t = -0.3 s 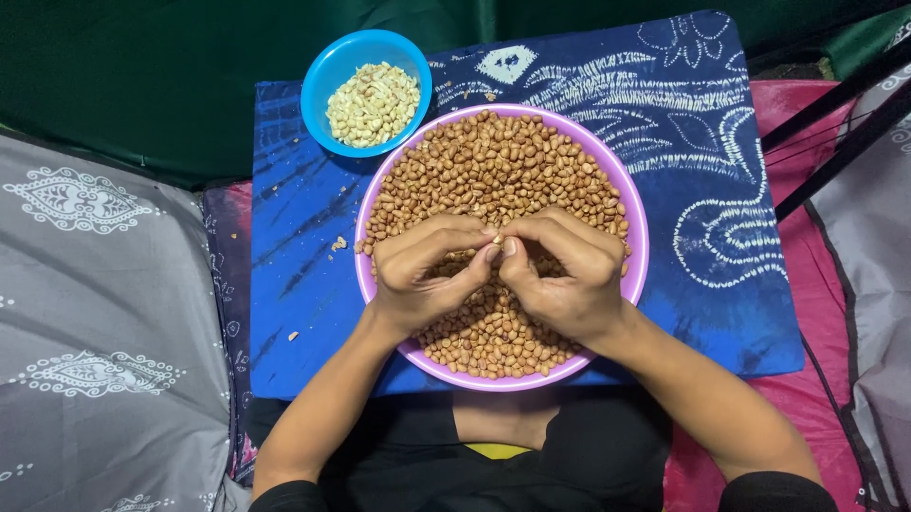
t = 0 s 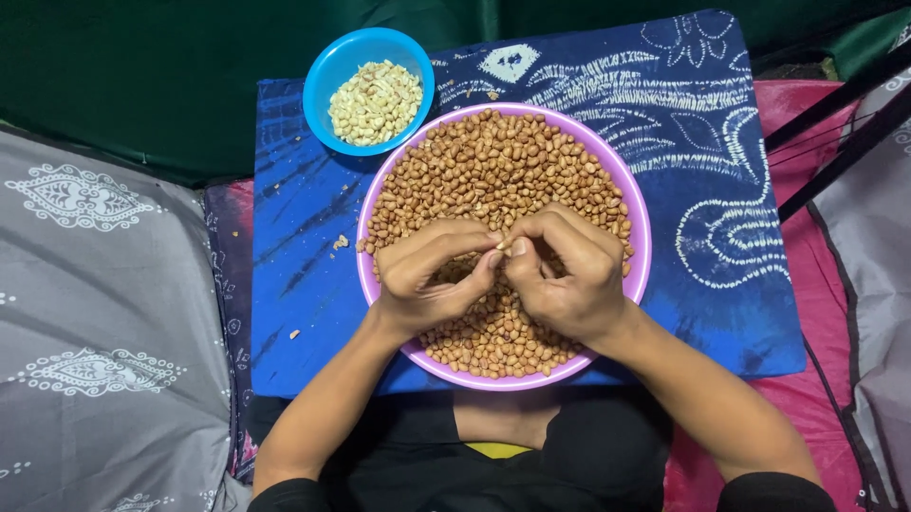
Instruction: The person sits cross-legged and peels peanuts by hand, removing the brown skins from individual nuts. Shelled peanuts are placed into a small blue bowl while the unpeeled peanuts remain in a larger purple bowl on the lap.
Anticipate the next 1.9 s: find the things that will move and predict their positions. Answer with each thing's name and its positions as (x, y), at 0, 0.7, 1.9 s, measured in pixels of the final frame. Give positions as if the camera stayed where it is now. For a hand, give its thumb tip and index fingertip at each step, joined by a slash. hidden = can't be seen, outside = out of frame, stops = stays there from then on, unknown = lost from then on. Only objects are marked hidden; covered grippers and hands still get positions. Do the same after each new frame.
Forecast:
left hand: (496, 247)/(496, 243) (480, 231)/(483, 225) (494, 244)/(499, 239)
right hand: (521, 231)/(508, 240) (533, 204)/(546, 252) (514, 231)/(504, 237)

